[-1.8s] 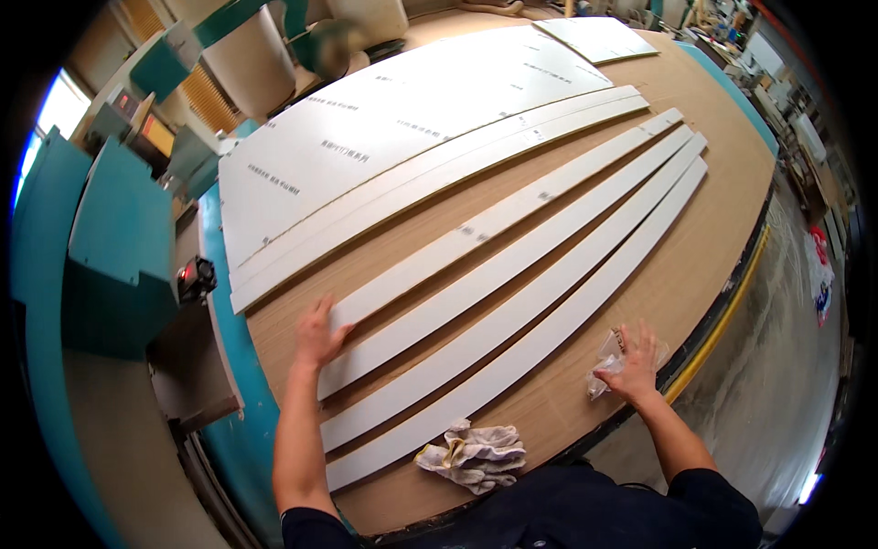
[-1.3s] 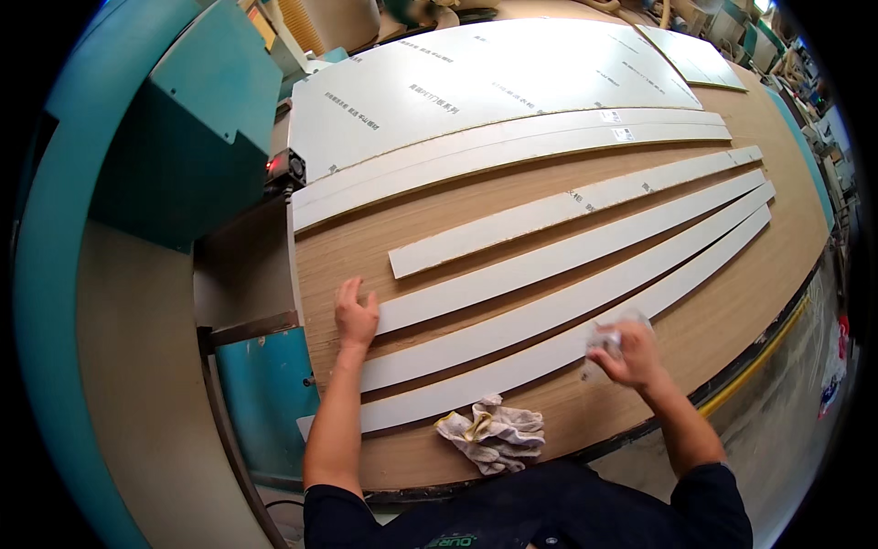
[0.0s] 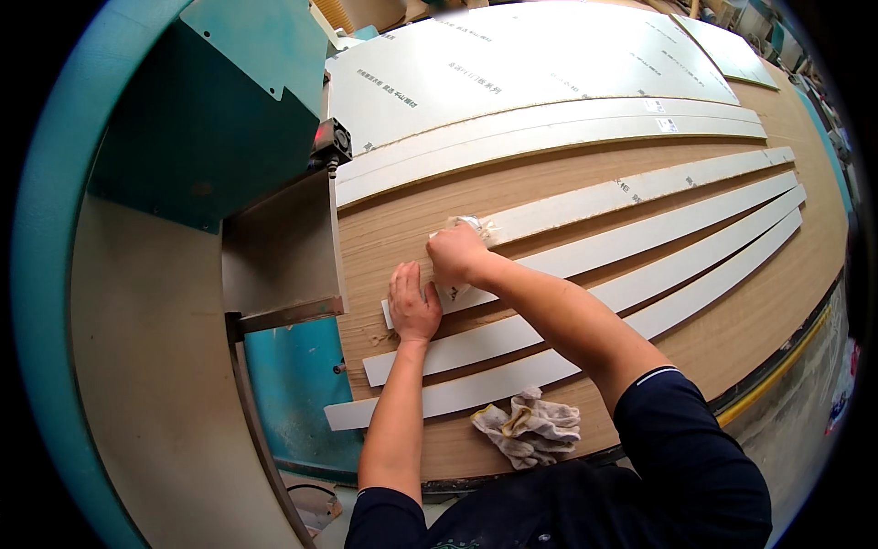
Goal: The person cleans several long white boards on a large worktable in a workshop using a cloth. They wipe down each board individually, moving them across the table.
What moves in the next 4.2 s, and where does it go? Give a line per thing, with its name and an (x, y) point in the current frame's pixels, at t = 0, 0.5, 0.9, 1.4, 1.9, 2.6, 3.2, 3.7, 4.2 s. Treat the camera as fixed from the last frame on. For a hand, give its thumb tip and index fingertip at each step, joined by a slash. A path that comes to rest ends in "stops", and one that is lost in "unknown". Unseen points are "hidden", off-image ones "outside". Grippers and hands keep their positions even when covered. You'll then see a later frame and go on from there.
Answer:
long white board strip: (549, 137) (549, 137) (549, 137) (549, 137) (549, 137) (549, 137) (549, 137) (561, 144) (575, 164)
crumpled wad of plastic film: (466, 247) (475, 241) (485, 242) hidden (706, 215) (805, 234) (722, 358) (723, 366) (722, 369)
left hand: (429, 284)/(417, 264) (436, 270)/(419, 235) (438, 260)/(428, 221) (373, 284)/(359, 254) (550, 255)/(521, 216) (546, 257)/(521, 221) (460, 175)/(439, 152) (455, 183)/(442, 160) (467, 202)/(461, 191)
right hand: (444, 270)/(445, 262) (441, 257)/(448, 243) (456, 232)/(461, 229) unknown

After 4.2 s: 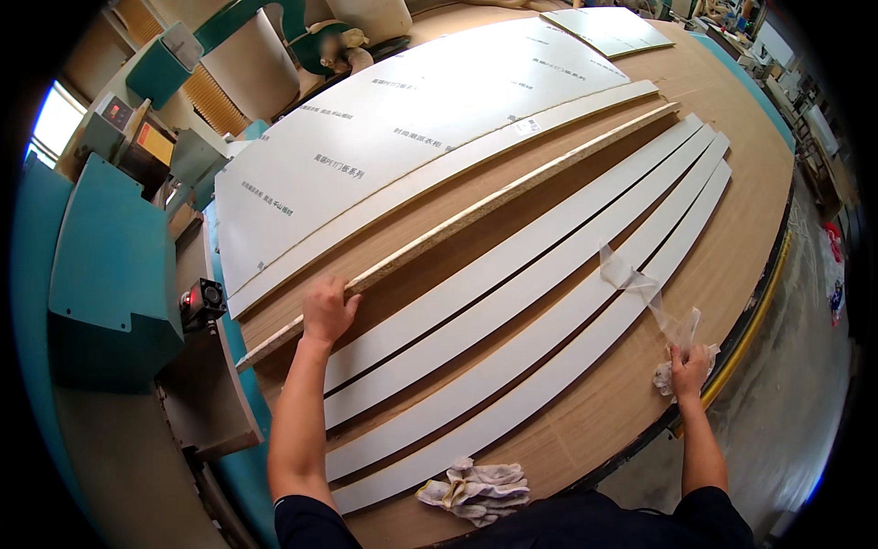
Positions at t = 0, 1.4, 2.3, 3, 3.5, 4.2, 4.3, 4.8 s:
long white board strip: (460, 220) (489, 214) (495, 210) (506, 192) stops
crumpled wad of plastic film: (678, 365) (508, 291) (396, 302) (379, 304) (382, 291) (479, 171) (515, 167) (640, 162)
left hand: (356, 299)/(346, 291) (334, 339)/(325, 326) (339, 310)/(335, 311) (337, 330)/(316, 299) (338, 326)/(310, 292) (336, 327)/(319, 301) (337, 321)/(322, 296) (465, 244)/(428, 227)
right hand: (674, 348)/(684, 355) (471, 287)/(498, 280) (351, 322)/(351, 308) (344, 325)/(341, 315) (333, 277)/(349, 264) (460, 152)/(473, 151) (649, 66)/(650, 75) (618, 138)/(639, 124)

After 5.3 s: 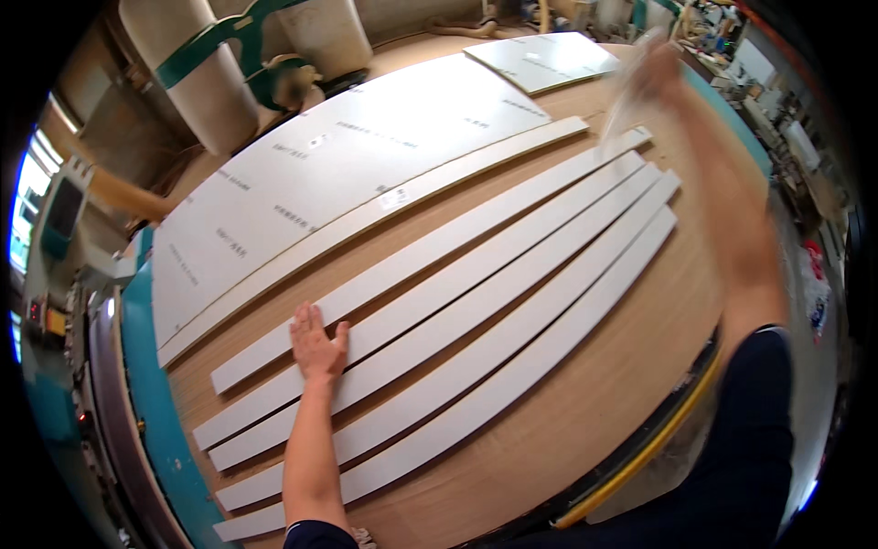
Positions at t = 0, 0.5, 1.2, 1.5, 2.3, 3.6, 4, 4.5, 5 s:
long white board strip: (377, 210) (377, 210) (377, 210) (394, 211) (429, 221) (413, 221) stops
crumpled wad of plastic film: (645, 69) (691, 316) (596, 407) (578, 423) (536, 455) (233, 345) (235, 341) (228, 345) (227, 333)
left hand: (342, 325)/(312, 308) (384, 340)/(355, 305) (258, 298)/(242, 283) (254, 303)/(238, 285) (258, 331)/(247, 307) (250, 404)/(225, 391) stops
right hand: (612, 84)/(619, 82) (695, 333)/(716, 256) (587, 412)/(595, 391) (574, 413)/(589, 389) (513, 467)/(537, 453) (206, 357)/(208, 350) (210, 355)/(212, 354) (202, 330)/(207, 327) (202, 358)/(204, 356)

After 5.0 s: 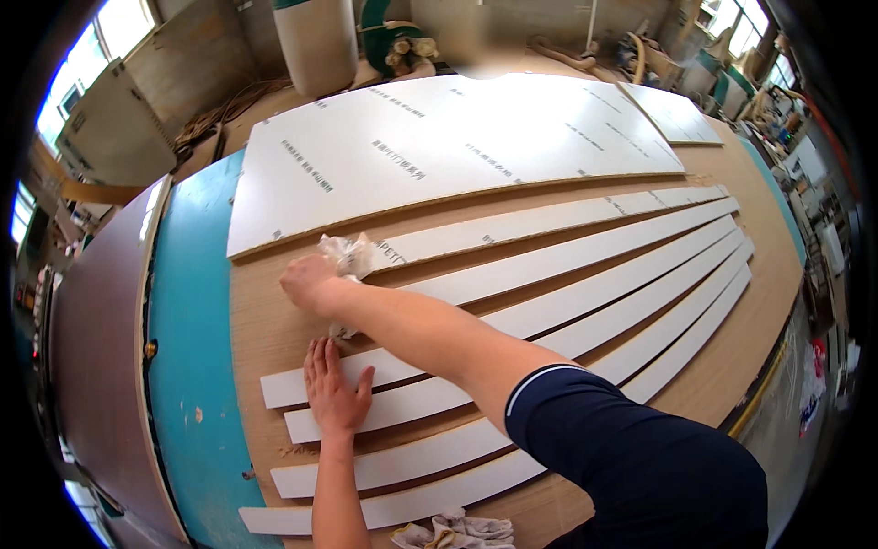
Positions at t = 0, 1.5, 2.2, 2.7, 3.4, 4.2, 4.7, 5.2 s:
crumpled wad of plastic film: (348, 268) (357, 289) hidden (664, 242) hidden hidden (781, 486) (799, 467)
left hand: (365, 370)/(330, 342) (356, 333)/(314, 304) (353, 316)/(316, 289) (559, 262)/(537, 227) (622, 281)/(601, 216) unknown
right hand: (299, 289)/(298, 287) (316, 283)/(319, 275) (804, 126)/(806, 125) (641, 209)/(662, 199) unknown

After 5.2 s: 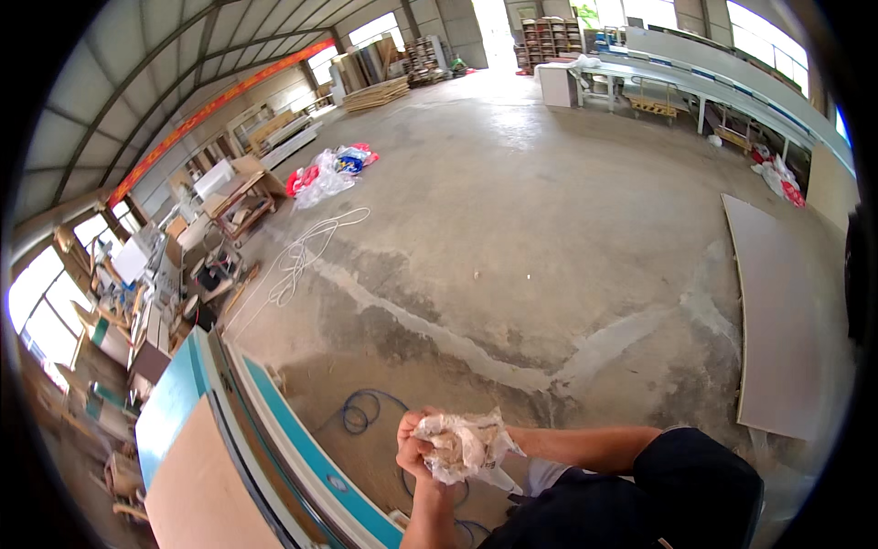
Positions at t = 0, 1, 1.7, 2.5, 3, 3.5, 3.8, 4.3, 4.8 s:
crumpled wad of plastic film: (464, 446) (267, 256) (204, 281) (158, 269) (138, 283) hidden hidden hidden hidden
left hand: (426, 446)/(425, 427) (255, 247)/(242, 250) (204, 282)/(206, 282) (167, 303)/(170, 314) (213, 363)/(212, 363) (193, 329)/(195, 329) (232, 294)/(233, 294) (244, 292)/(247, 293) (276, 283)/(279, 284)
right hand: (466, 430)/(443, 428) (265, 254)/(261, 253) (201, 275)/(197, 276) (161, 267)/(160, 264) (143, 283)/(140, 276) (184, 326)/(186, 333) (180, 334)/(182, 339) (213, 308)/(217, 312) (246, 309)/(252, 313)

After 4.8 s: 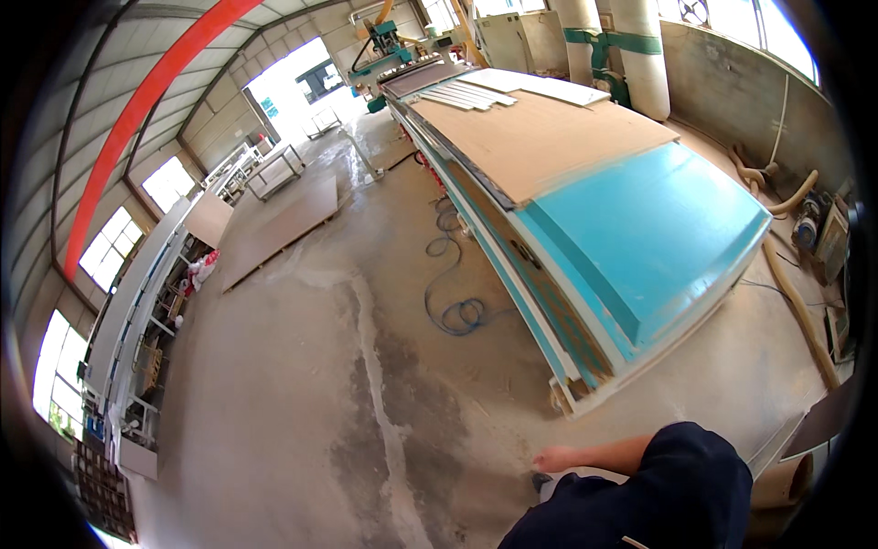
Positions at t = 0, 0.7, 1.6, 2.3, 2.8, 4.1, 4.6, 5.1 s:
dirty white cloth work gloves: hidden (412, 100) (412, 100) (412, 100) (412, 100) (418, 108) (423, 110) (424, 116)
left hand: (475, 527)/(472, 526) (345, 381)/(346, 383) (356, 250)/(356, 253) (373, 205)/(372, 209) (394, 155)/(395, 156) (414, 114)/(414, 113) (426, 109)/(427, 107) (443, 101)/(444, 104)
right hand: (539, 469)/(534, 465) (448, 346)/(450, 347) (402, 217)/(406, 218) (408, 141)/(410, 142) (440, 124)/(445, 123) (451, 122)/(459, 116) (452, 110)/(458, 106) (455, 108)/(460, 103)

